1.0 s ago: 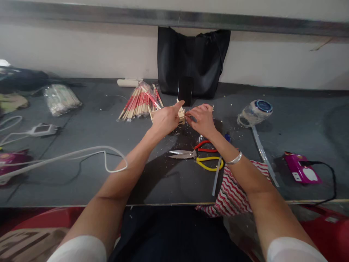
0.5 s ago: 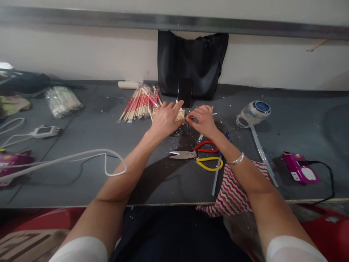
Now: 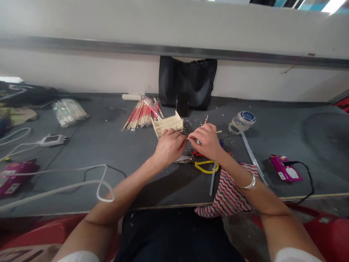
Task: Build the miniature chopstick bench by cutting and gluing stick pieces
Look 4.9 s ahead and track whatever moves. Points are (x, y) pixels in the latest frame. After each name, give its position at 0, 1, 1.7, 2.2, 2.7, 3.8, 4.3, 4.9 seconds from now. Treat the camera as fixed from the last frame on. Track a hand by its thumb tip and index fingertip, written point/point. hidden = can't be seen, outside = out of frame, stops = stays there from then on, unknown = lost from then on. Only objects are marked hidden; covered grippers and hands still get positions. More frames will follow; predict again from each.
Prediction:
bare wooden chopstick: (201, 135) (197, 127) (173, 111) (166, 110) (190, 123) (201, 133) (203, 135) (204, 133)
scissors with red and yellow handles: (195, 160) (196, 159) (191, 146) (199, 142) (193, 151) stops
left hand: (184, 139)/(183, 141) (184, 139)/(184, 148) (169, 127)/(170, 136) (166, 126)/(169, 132) (179, 136)/(181, 142) (183, 144)/(186, 149) (183, 145)/(187, 152) (183, 145)/(187, 145)
right hand: (188, 136)/(187, 139) (206, 164)/(192, 153) (200, 152)/(190, 141) (200, 148)/(193, 139) (193, 155)/(184, 144) (194, 157)/(183, 148) (194, 160)/(184, 151) (194, 160)/(183, 148)

